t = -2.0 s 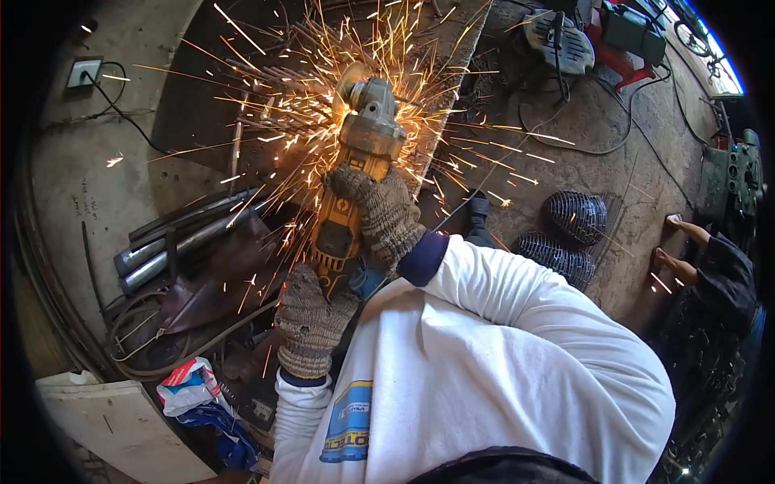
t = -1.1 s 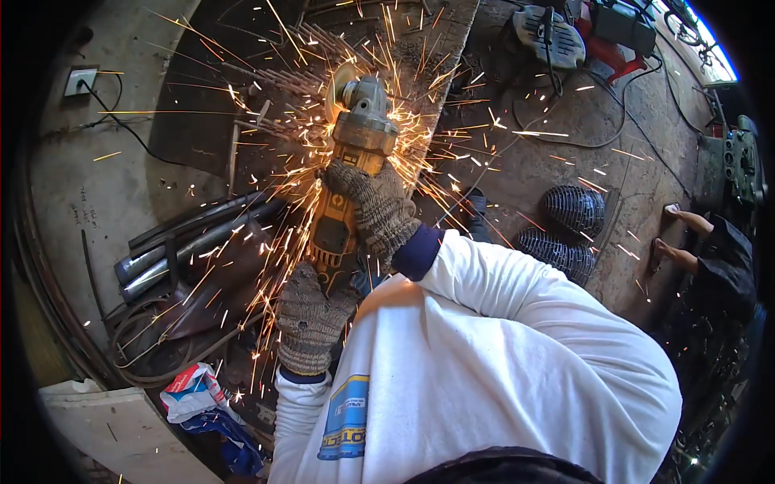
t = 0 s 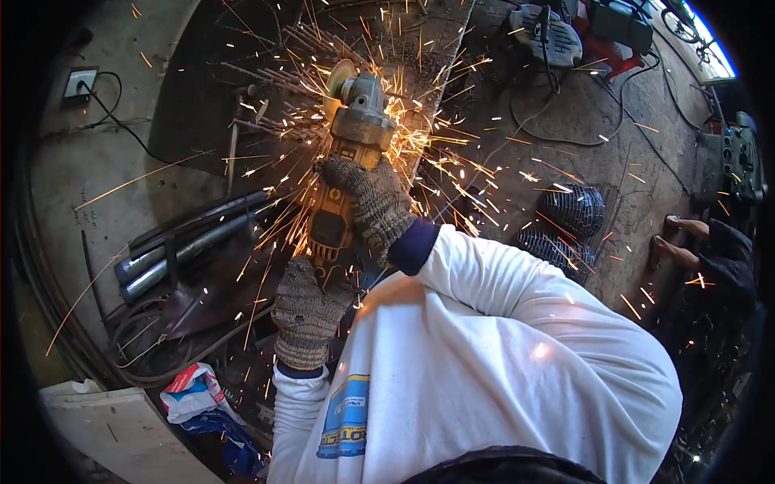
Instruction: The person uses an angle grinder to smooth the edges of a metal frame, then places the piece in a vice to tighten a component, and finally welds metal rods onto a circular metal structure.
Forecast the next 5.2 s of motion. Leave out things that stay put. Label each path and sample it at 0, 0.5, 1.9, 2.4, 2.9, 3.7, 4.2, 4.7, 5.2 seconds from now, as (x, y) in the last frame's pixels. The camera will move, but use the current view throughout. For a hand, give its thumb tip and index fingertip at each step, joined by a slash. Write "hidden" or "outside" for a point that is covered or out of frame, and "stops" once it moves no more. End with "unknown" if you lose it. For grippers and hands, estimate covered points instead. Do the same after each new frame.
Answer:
orange angle grinder: (350, 162) (350, 164) (555, 116) (552, 87) (576, 58) outside outside outside (454, 50)
left hand: (346, 280)/(302, 252) (348, 282)/(304, 261) (488, 246)/(486, 205) (504, 170)/(482, 150) (521, 119)/(503, 97) (553, 82)/(529, 52) (560, 10)/outside (540, 20)/outside (529, 56)/(485, 45)
right hand: (332, 162)/(332, 155) (327, 166)/(336, 156) (586, 126)/(548, 85) (529, 85)/(538, 87) (552, 53)/(542, 56) outside (526, 0)/outside (553, 82)/(526, 46) (578, 111)/(531, 75)

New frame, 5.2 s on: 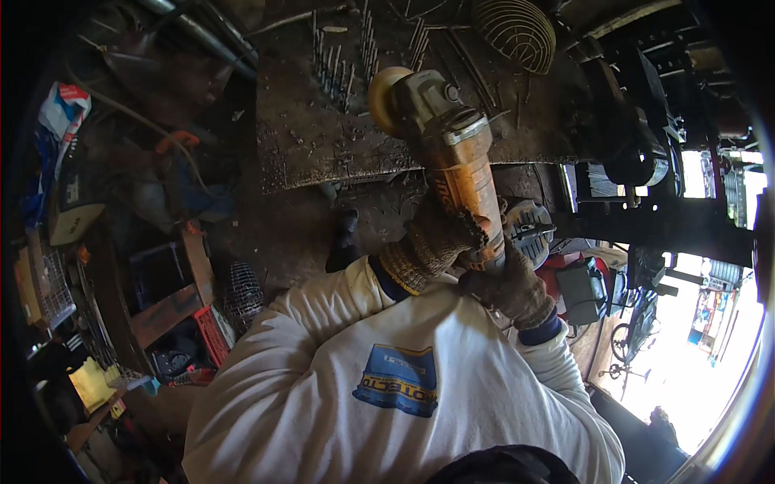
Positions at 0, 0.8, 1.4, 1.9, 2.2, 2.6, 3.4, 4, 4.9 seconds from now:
orange angle grinder: (458, 163) (423, 180) (421, 177) (418, 175) (418, 174) (415, 176) stops
left hand: (487, 225)/(477, 186) (451, 241)/(437, 192) (443, 236)/(428, 193) (426, 222)/(438, 188) (427, 229)/(433, 188) (421, 225)/(433, 190) (422, 230)/(427, 183) (425, 227)/(426, 194) (428, 224)/(429, 185)
right hand: (465, 286)/(472, 235) (435, 283)/(448, 243) (427, 279)/(443, 236) (422, 280)/(439, 238) (419, 277)/(438, 237) (415, 277)/(435, 240) (413, 277)/(433, 236) (416, 278)/(432, 239) (412, 271)/(432, 233)

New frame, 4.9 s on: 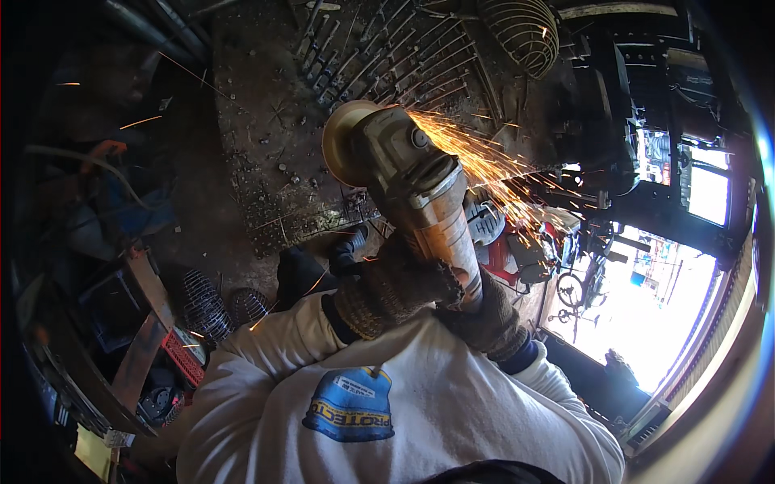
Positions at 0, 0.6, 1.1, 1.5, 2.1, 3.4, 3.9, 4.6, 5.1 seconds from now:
left hand: (466, 281)/(449, 223) (460, 280)/(447, 227) (463, 280)/(448, 232) (449, 281)/(443, 230) (443, 276)/(430, 219) (446, 290)/(432, 238) (445, 289)/(430, 223) (437, 286)/(436, 241) (437, 286)/(434, 236)

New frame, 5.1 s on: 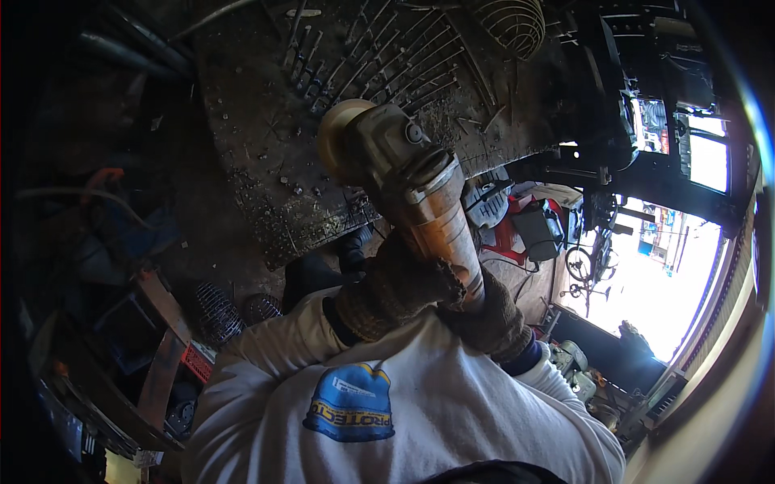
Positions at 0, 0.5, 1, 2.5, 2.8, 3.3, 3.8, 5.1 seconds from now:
orange angle grinder: (426, 200) (425, 198) (424, 197) (419, 192) (422, 194) (418, 191) (403, 220) (423, 199)
left hand: (447, 278)/(439, 231) (450, 278)/(430, 220) (457, 273)/(431, 214) (450, 274)/(447, 243) (442, 274)/(435, 237) (447, 277)/(427, 216) (444, 296)/(433, 245) (460, 286)/(444, 226)

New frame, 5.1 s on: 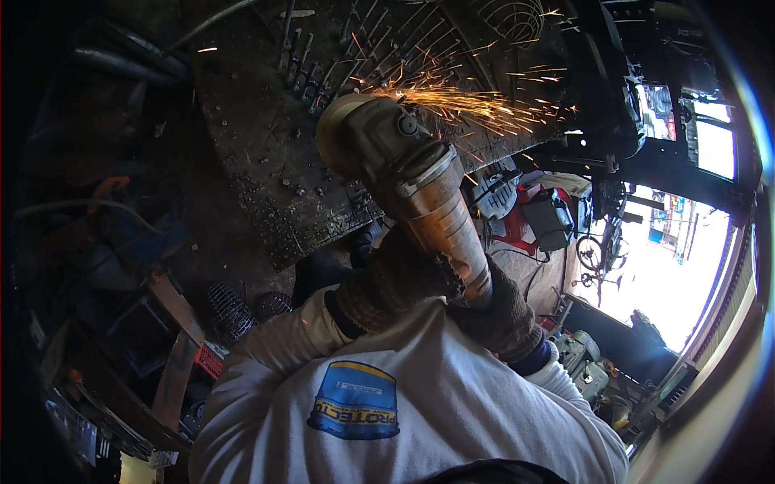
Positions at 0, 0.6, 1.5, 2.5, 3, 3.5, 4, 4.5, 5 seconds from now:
orange angle grinder: (426, 194) (432, 205) (416, 210) (399, 203) (405, 212) (401, 206) (401, 204) (400, 204) (391, 199)
left hand: (465, 280)/(447, 220) (453, 282)/(448, 239) (446, 286)/(436, 242) (416, 288)/(404, 232) (419, 303)/(407, 245) (421, 295)/(411, 230) (422, 292)/(404, 229) (420, 289)/(402, 229) (414, 289)/(394, 223)
right hand: (449, 302)/(460, 255) (452, 313)/(459, 270) (433, 316)/(443, 268) (401, 322)/(424, 265) (405, 328)/(426, 271) (403, 320)/(423, 269) stops

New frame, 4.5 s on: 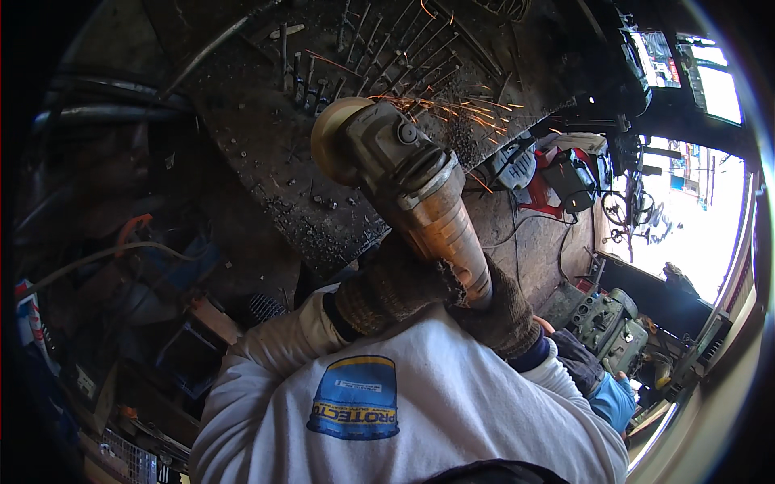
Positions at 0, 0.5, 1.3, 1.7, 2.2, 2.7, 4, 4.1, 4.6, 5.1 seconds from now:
orange angle grinder: (427, 198) (419, 196) (423, 195) (423, 192) (424, 191) (439, 203) (433, 195) (427, 191) (421, 188) (409, 185)
left hand: (459, 277)/(434, 221) (453, 278)/(425, 217) (460, 279)/(431, 221) (461, 277)/(431, 215) (458, 275)/(442, 218) (465, 293)/(463, 244) (467, 281)/(447, 216) (462, 277)/(442, 213) (451, 276)/(431, 217) (444, 280)/(433, 226)

